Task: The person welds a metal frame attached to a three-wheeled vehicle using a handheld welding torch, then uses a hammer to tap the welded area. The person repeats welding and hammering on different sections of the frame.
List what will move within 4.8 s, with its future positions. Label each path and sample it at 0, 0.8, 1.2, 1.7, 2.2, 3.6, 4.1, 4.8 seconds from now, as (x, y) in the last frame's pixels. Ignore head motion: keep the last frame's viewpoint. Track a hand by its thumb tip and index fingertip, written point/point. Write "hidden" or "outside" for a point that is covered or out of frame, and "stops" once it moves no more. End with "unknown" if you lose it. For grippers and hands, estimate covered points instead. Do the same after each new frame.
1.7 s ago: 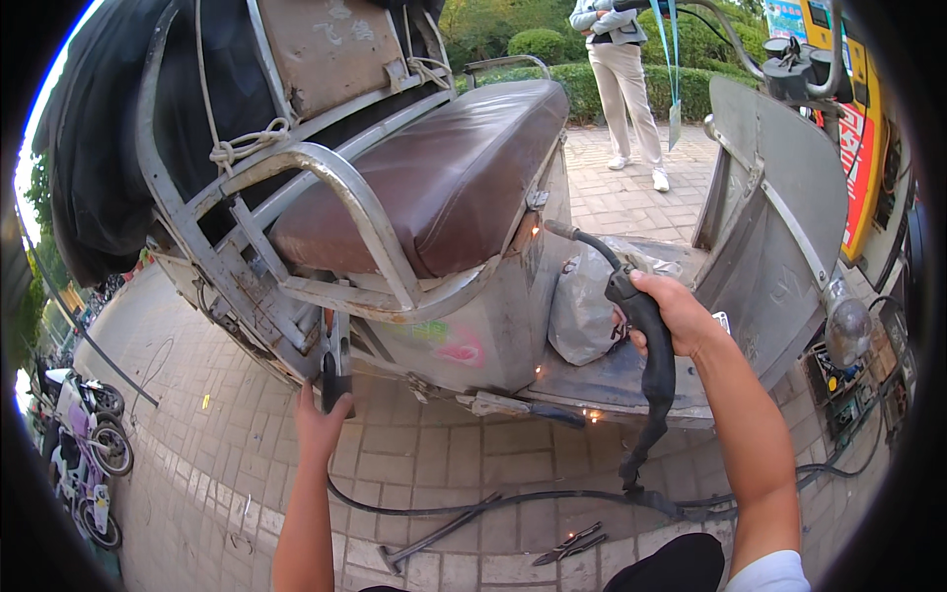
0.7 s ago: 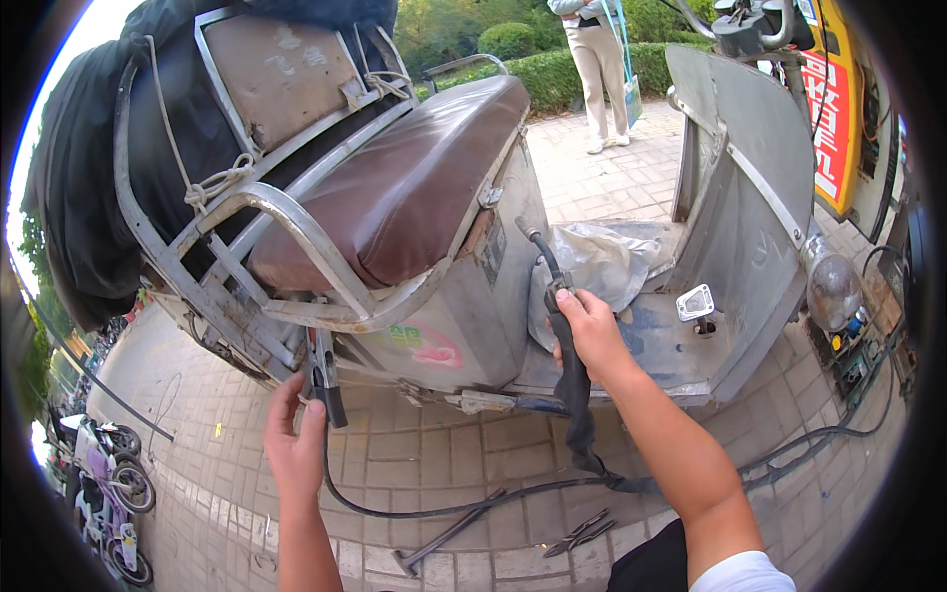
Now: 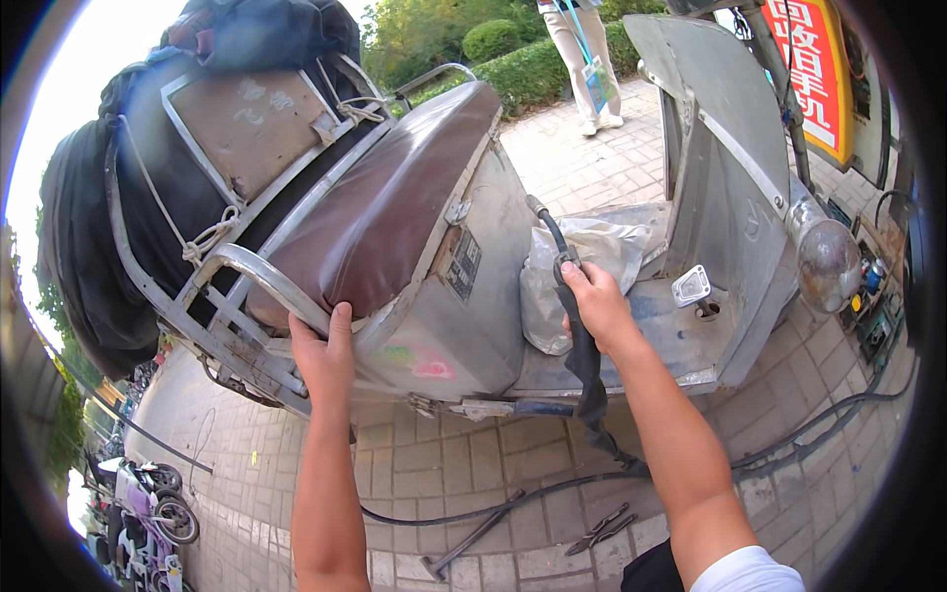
black welding torch: (568, 272) (568, 276) (510, 303) (488, 318) stops
left hand: (345, 303)/(321, 299) (312, 341)/(289, 330) (321, 338)/(299, 328) (326, 330)/(302, 327) (330, 330)/(306, 325) (306, 348)/(280, 336) (315, 344)/(287, 331) (316, 339)/(289, 333)
right hand: (567, 261)/(566, 282) (561, 266)/(562, 284) (493, 319)/(524, 281) (479, 333)/(507, 296) (478, 334)/(506, 299) (480, 339)/(504, 304) stops

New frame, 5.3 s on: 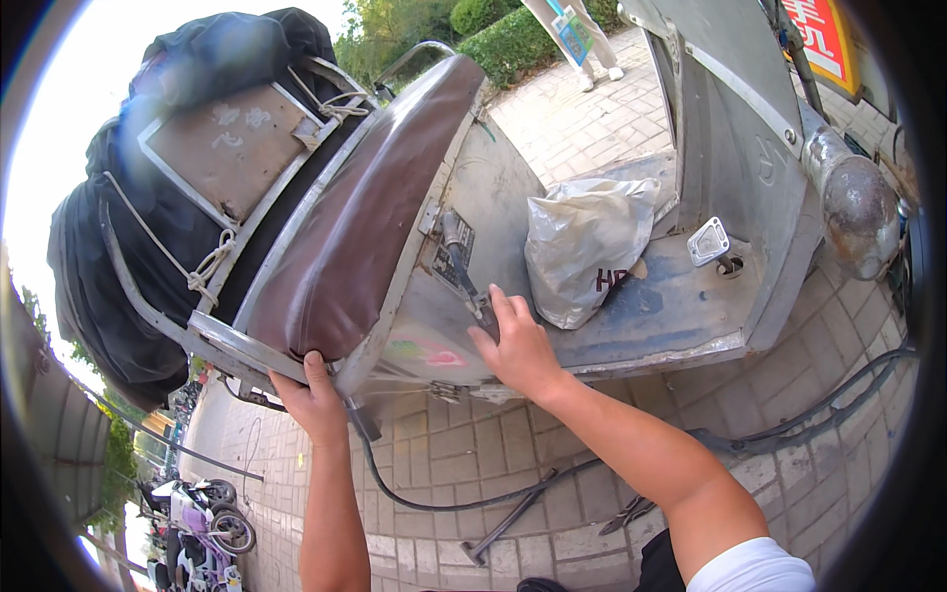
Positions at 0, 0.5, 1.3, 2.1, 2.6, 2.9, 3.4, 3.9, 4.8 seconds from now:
black welding torch: (482, 311) (478, 313) (519, 300) (521, 288) (521, 283) (521, 281) (522, 280) (521, 282) (529, 285)
right hand: (474, 332)/(496, 289) (470, 338)/(492, 293) (504, 313)/(520, 304) (507, 286)/(527, 307) (509, 283)/(527, 304) (511, 281)/(529, 300) (509, 286)/(526, 301) (507, 287)/(525, 304) (516, 286)/(532, 308)

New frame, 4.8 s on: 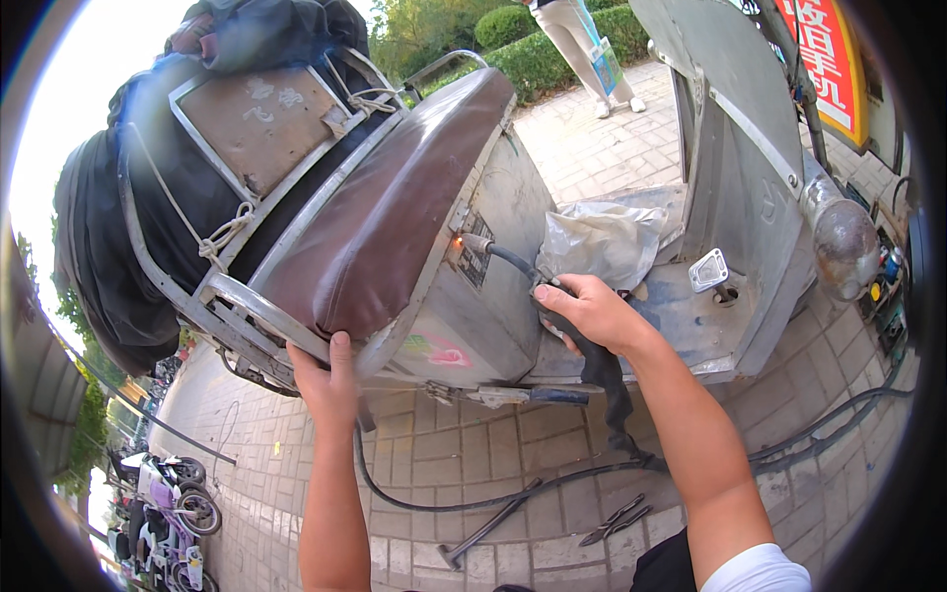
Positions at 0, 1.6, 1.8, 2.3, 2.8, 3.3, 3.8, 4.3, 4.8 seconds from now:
black welding torch: (547, 290) (545, 293) (542, 293) (540, 291) (553, 281) (539, 291) (542, 287) (552, 317) (549, 314)
left hand: (340, 333)/(312, 323) (338, 333)/(308, 320) (337, 333)/(308, 320) (337, 332)/(306, 320) (338, 333)/(305, 319) (337, 333)/(305, 321) (337, 338)/(301, 326) (256, 341)/(242, 340) (289, 234)/(263, 256)
right hand: (537, 290)/(547, 312) (543, 286)/(548, 313) (539, 286)/(544, 312) (537, 283)/(539, 310) (550, 280)/(553, 307) (537, 289)/(540, 313) (533, 286)/(538, 307) (551, 315)/(547, 326) (540, 314)/(541, 327)

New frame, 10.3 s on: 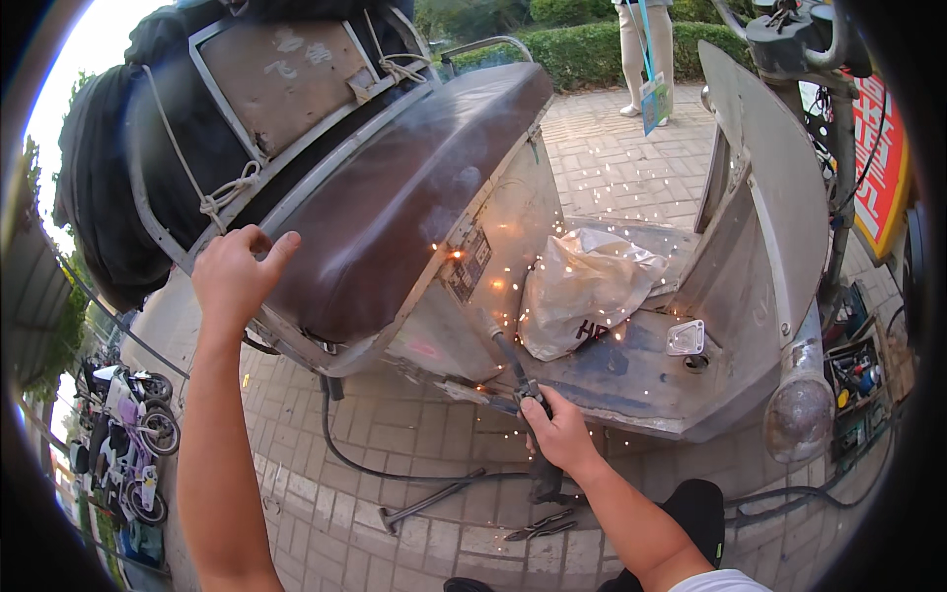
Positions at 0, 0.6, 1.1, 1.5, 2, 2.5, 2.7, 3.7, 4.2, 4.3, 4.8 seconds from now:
black welding torch: (531, 397) (537, 404) (556, 376) (520, 365) (514, 352) (520, 397) (503, 484) (466, 431) stops
metal hammer: (429, 500) (429, 500) (429, 500) (429, 500) (429, 500) (429, 500) (429, 500) (429, 500) (429, 500) (429, 500) (430, 535)
left hand: (295, 238)/(262, 253) (295, 237)/(262, 253) (285, 240)/(252, 256) (294, 239)/(262, 255) (294, 239)/(262, 256) (294, 235)/(261, 250) (289, 229)/(256, 237) (305, 229)/(274, 221) (311, 245)/(271, 235) unknown
right hand: (523, 400)/(521, 394) (529, 406)/(526, 409) (553, 367)/(546, 382) (513, 365)/(510, 361) (503, 352)/(502, 349) (511, 395)/(508, 395) (497, 477)/(496, 484) (558, 526)/(563, 514) (476, 516)/(470, 507) (458, 510)/(452, 503) (453, 536)/(451, 530)

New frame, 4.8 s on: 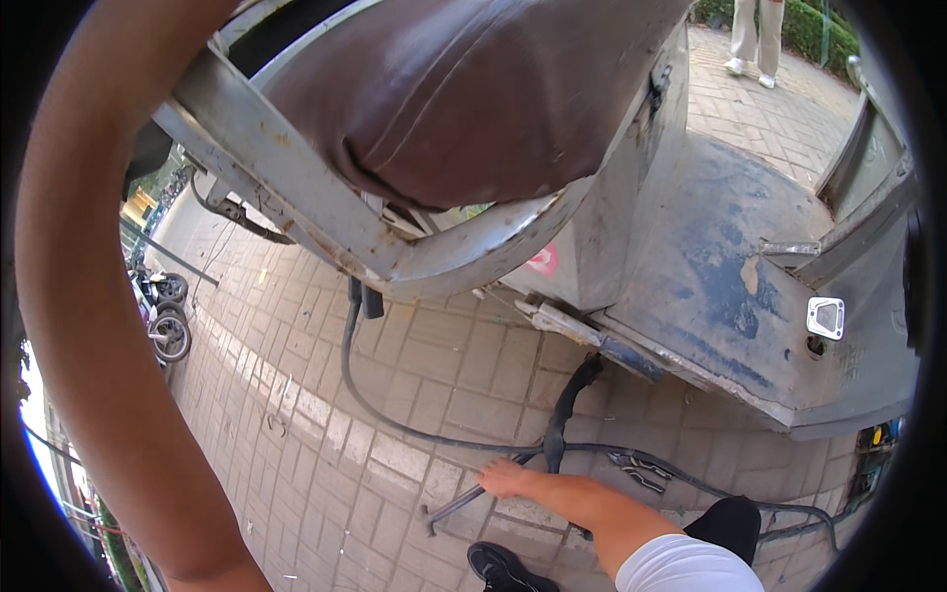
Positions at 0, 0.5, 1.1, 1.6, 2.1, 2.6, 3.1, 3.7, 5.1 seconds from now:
metal hammer: (468, 496) (401, 516) (691, 388) (727, 298) (700, 279) (723, 301) (734, 254) (748, 235) (752, 255)
left hand: outside outside/(287, 4) outside/(276, 26) outside/(267, 34) outside/(264, 40) outside/(265, 37) outside/(253, 46) outside/(249, 43) outside/(255, 37)
right hand: (487, 491)/(486, 481) (437, 529)/(442, 517) (587, 419)/(581, 445) (652, 329)/(614, 350) (624, 323)/(588, 344) (625, 330)/(587, 355) (661, 288)/(626, 319) (677, 261)/(647, 303) (669, 288)/(633, 324)

